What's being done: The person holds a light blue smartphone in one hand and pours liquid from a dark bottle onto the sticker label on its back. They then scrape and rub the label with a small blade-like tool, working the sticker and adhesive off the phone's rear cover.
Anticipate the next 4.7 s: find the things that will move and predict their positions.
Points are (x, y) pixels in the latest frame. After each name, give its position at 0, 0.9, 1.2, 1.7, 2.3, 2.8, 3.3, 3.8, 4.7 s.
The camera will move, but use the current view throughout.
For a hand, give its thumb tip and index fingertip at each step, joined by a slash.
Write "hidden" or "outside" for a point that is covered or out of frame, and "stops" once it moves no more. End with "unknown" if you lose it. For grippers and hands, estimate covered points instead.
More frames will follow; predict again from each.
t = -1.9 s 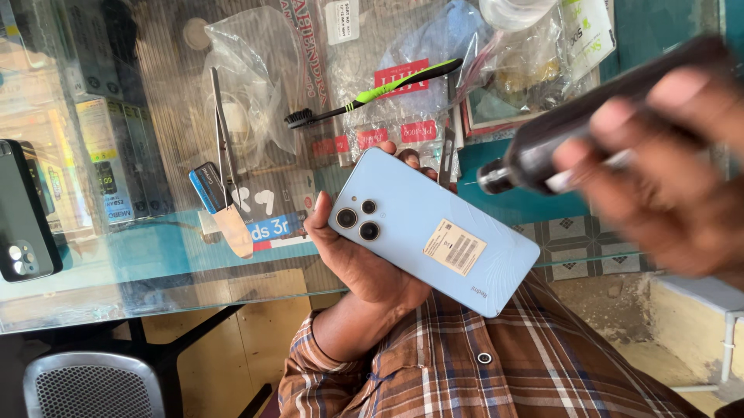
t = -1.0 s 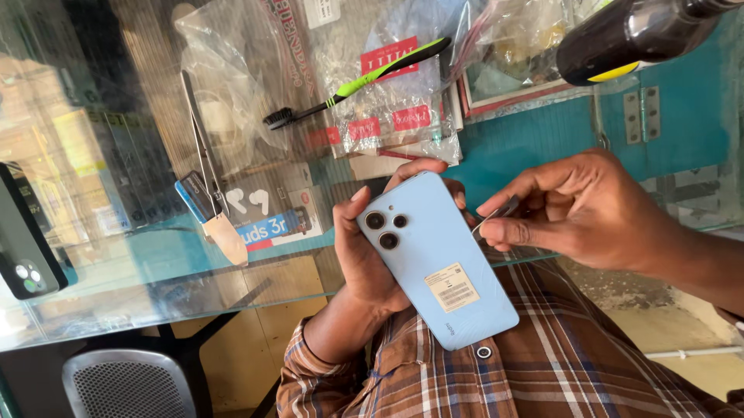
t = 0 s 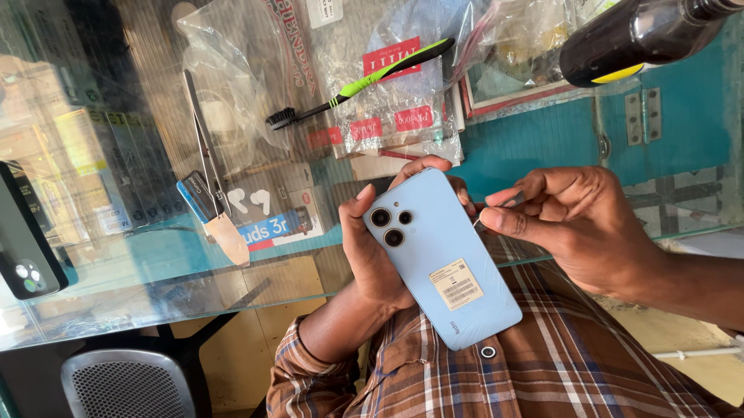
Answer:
light blue smartphone: (442, 258) (442, 259) (438, 260) (432, 260) (425, 260) (445, 262) (443, 264) (421, 280) (426, 268)
small metal blade: (498, 209) (494, 207) (495, 217) (508, 249) (513, 265) (509, 218) (528, 206) (516, 287) (509, 264)
left hand: (359, 188)/(442, 172) (357, 189)/(442, 172) (351, 189)/(433, 173) (339, 196)/(416, 175) (324, 202)/(397, 180) (362, 194)/(447, 173) (350, 199)/(434, 186) (307, 245)/(385, 236) (311, 245)/(390, 210)
right hand: (498, 223)/(496, 213) (496, 221)/(507, 219) (499, 229)/(512, 229) (509, 268)/(514, 262) (515, 284)/(523, 278) (513, 235)/(528, 232) (534, 222)/(546, 219) (509, 292)/(528, 278) (499, 278)/(513, 255)

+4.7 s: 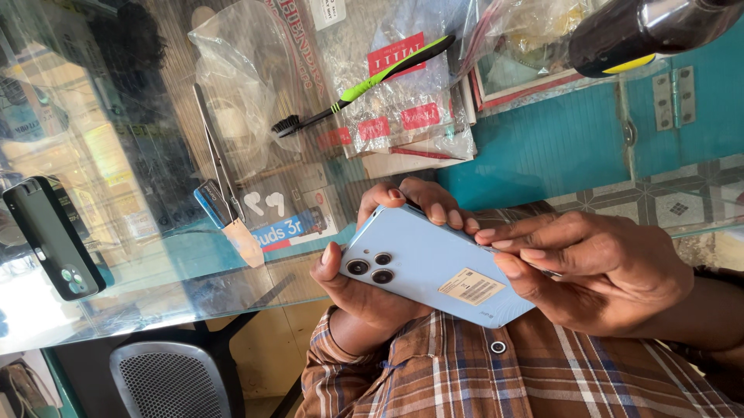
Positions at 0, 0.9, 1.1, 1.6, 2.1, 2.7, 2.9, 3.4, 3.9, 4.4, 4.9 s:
light blue smartphone: (436, 267) (423, 271) (411, 278) (406, 275) (425, 268) (445, 267) (439, 265) (443, 260) (444, 260) (444, 260) (431, 242)
small metal blade: (523, 261) (529, 255) (504, 273) (507, 256) (509, 240) (503, 227) (494, 229) (502, 227) (500, 219) (494, 215) (445, 180)
left hand: (322, 247)/(399, 211) (291, 250)/(354, 220) (277, 259)/(337, 237) (280, 275)/(342, 235) (291, 248)/(357, 213) (343, 225)/(427, 204) (343, 214)/(426, 195) (357, 203)/(440, 196) (357, 200)/(445, 186) (358, 198)/(439, 184) (324, 187)/(389, 144)
right hand: (514, 275)/(527, 252) (520, 256)/(541, 249) (511, 284)/(529, 270) (492, 297)/(493, 283) (501, 248)/(516, 246) (498, 241)/(514, 242) (503, 246)/(495, 226) (505, 241)/(511, 234) (498, 233)/(507, 230) (491, 227)/(503, 228) (565, 203)/(563, 161)

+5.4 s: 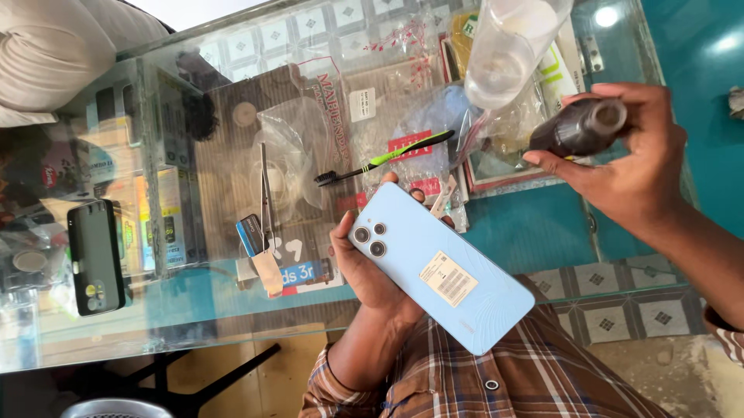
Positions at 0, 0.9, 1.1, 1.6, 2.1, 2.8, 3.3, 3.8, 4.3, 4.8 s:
light blue smartphone: (441, 268) (450, 299) (446, 301) stops
dark bottle: (578, 130) (555, 158) (562, 161) (557, 166) (560, 165) (561, 164) (559, 167) (558, 170) (555, 174) (557, 151)
small metal blade: (442, 202) (469, 252) (464, 256) (460, 257) (461, 257) (461, 259) (459, 260) (460, 261) (460, 260) (461, 253)
left hand: (344, 214)/(394, 172) (364, 230)/(429, 205) (358, 231)/(423, 209) stops
right hand: (531, 153)/(595, 82) (533, 209)/(519, 238) (524, 198)/(503, 242) (532, 187)/(488, 247) (520, 204)/(489, 245) (508, 202)/(486, 244) (512, 198)/(483, 249) (508, 213)/(482, 251) (511, 211)/(482, 252) (518, 202)/(491, 222)

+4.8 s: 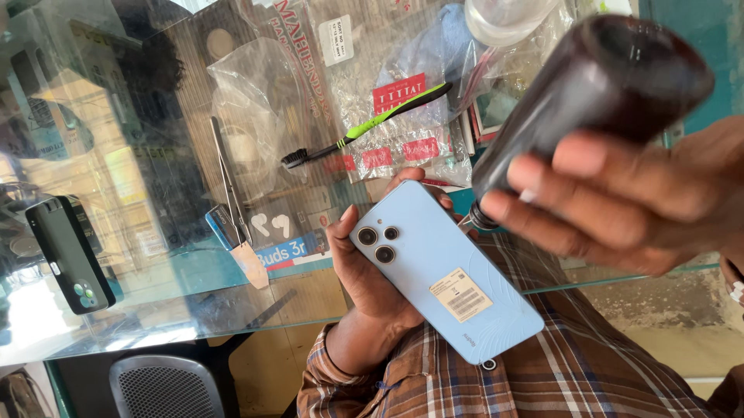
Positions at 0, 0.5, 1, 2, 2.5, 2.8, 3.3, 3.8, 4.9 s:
light blue smartphone: (446, 273) (439, 267) (449, 290) (458, 297) (457, 296) (459, 296) (457, 294) (452, 297) (447, 297)
dark bottle: (593, 110) (600, 69) (590, 89) stops
small metal blade: (465, 222) (459, 209) (500, 242) (515, 250) (507, 243) (513, 244) (506, 239) (501, 248) (486, 237)
left hand: (346, 210)/(415, 173) (339, 207)/(406, 163) (362, 217)/(442, 207) (375, 222)/(461, 219) (371, 223)/(454, 219) (370, 225)/(453, 220) (369, 222)/(455, 217) (360, 225)/(444, 219) (355, 224)/(437, 213)
right hand: (534, 164)/(500, 199) (564, 122)/(598, 35) (524, 272)/(502, 240) (518, 263)/(521, 260) (511, 256)/(513, 254) (514, 258)/(515, 250) (508, 253)/(515, 250) (506, 259)/(510, 255) (490, 258)/(484, 246)

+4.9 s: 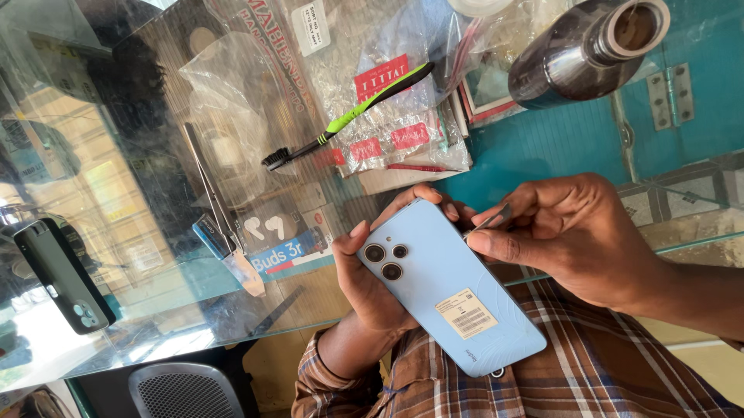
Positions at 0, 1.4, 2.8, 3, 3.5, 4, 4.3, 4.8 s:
light blue smartphone: (451, 288) (448, 281) (461, 278) stops
dark bottle: (584, 55) (584, 55) (574, 102) (577, 128) (571, 150) (571, 160) (587, 145) (601, 66)
small metal blade: (488, 221) (473, 218) (485, 219) (485, 217) (487, 218) (488, 220) (489, 220) (494, 206)
left hand: (350, 221)/(435, 201) (342, 218)/(416, 194) (370, 195)/(456, 164) (372, 194)/(456, 161) (372, 196)/(453, 163) (373, 194)/(454, 163) (374, 198)/(456, 165) (366, 201)/(440, 167)
right hand: (494, 243)/(487, 230) (523, 244)/(510, 217) (560, 144)/(533, 190) (547, 139)/(516, 211) (529, 190)/(506, 235) (548, 178)/(510, 240) (533, 181)/(508, 233) (609, 74)/(631, 15)

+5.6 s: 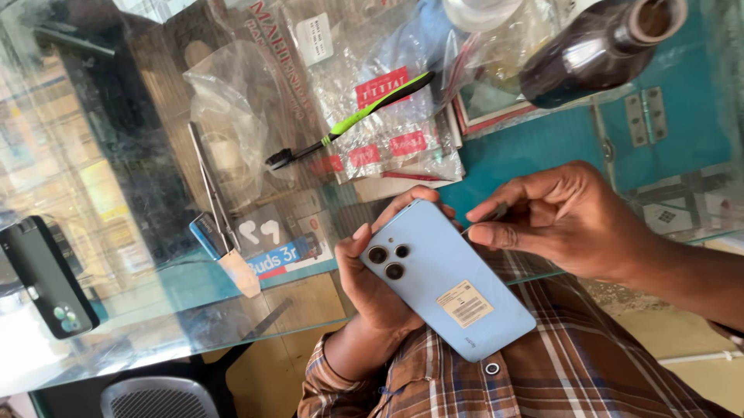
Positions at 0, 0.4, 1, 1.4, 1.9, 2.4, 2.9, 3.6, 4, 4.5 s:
left hand: (357, 226)/(430, 194) (358, 227)/(435, 196) (362, 225)/(438, 201) (362, 224)/(438, 205) (360, 225)/(440, 207) (357, 228)/(434, 200) (358, 225)/(440, 208) (364, 224)/(445, 217) (361, 224)/(443, 215) (363, 226)/(441, 213)
right hand: (490, 238)/(476, 221) (493, 236)/(485, 228) (498, 232)/(500, 228) (486, 229)/(493, 228) (492, 228)/(509, 232) (483, 231)/(479, 220) (491, 232)/(502, 227) stops

